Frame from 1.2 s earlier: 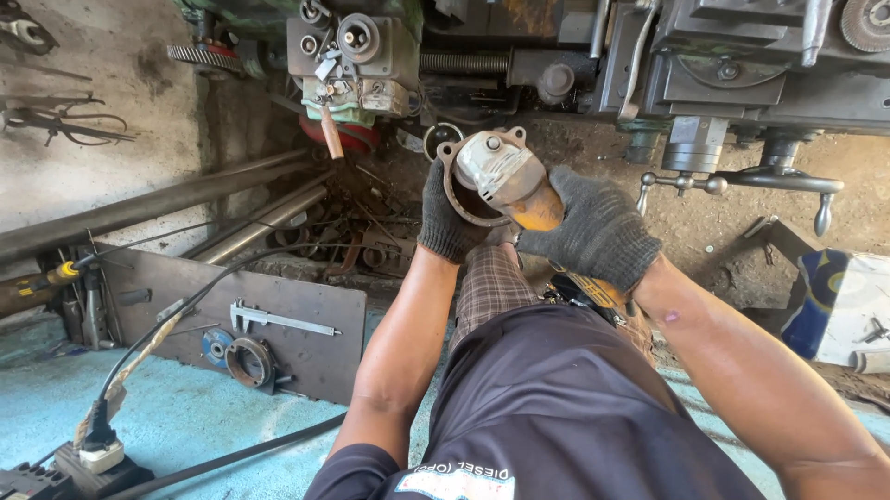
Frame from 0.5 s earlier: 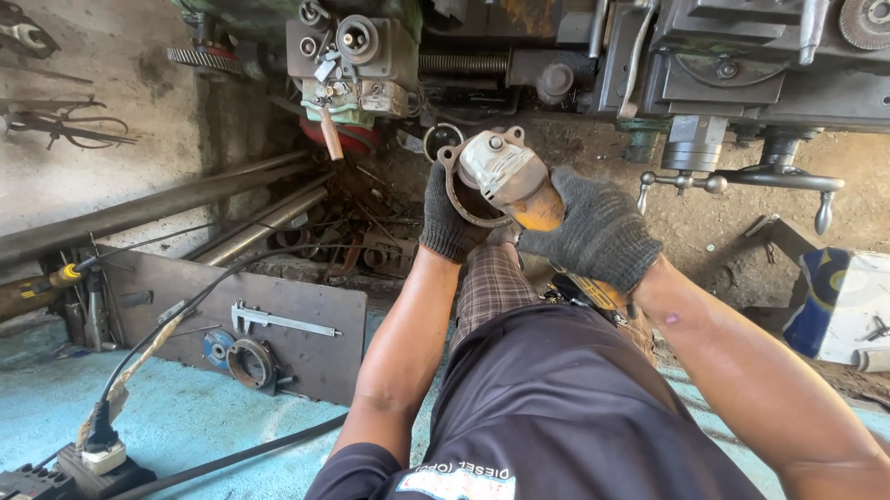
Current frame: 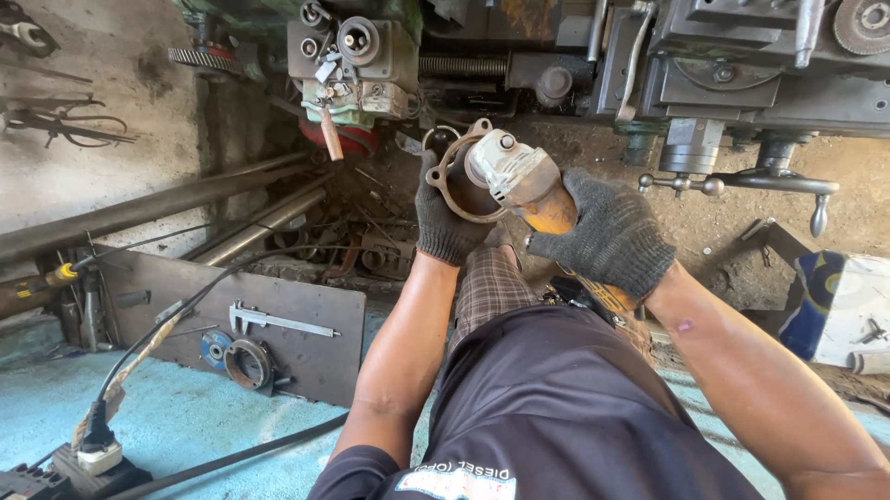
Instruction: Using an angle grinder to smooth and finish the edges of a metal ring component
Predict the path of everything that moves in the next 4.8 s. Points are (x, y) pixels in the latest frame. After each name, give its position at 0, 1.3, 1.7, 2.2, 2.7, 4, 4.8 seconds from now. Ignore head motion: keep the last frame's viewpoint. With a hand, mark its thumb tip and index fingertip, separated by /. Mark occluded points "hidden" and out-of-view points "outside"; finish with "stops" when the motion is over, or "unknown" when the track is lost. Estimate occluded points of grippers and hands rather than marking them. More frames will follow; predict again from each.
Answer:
yellow angle grinder: (547, 208) (528, 230) (538, 208) (534, 226) (554, 211) (531, 213) (507, 204)
metal ring with bolt lugs: (478, 176) (487, 185) (485, 181) (493, 189) (478, 183) (482, 193) (488, 176)
left hand: (428, 154)/(474, 143) (437, 152)/(477, 137) (445, 158)/(484, 144) (437, 158)/(473, 142) (418, 161)/(472, 141) (445, 158)/(483, 152) (495, 210)/(462, 152)
right hand: (520, 246)/(551, 192) (511, 259)/(537, 210) (509, 248)/(542, 190) (511, 264)/(543, 205) (527, 247)/(562, 195) (505, 246)/(542, 191) (506, 246)/(517, 190)

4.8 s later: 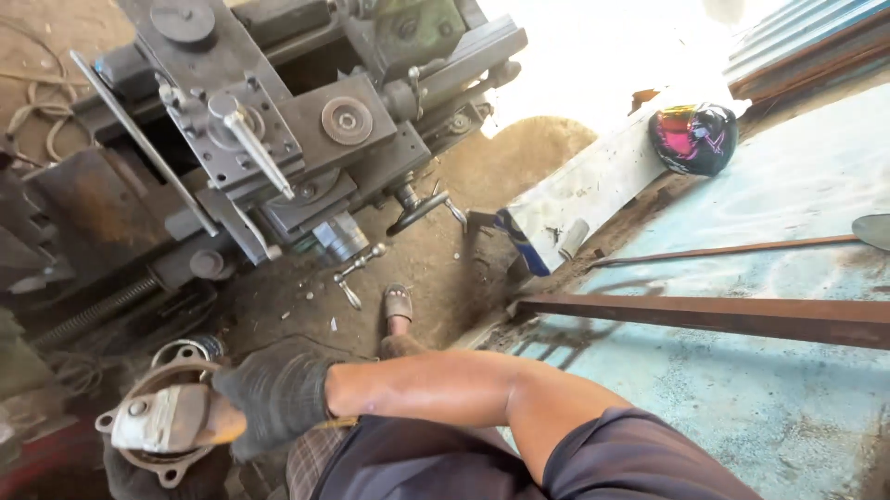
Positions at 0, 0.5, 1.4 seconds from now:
yellow angle grinder: (216, 418) (247, 402) (246, 423)
metal ring with bolt lugs: (167, 419) (171, 426) (177, 437)
right hand: (235, 460)/(225, 392) (263, 434)/(227, 349) (238, 478)/(241, 405)

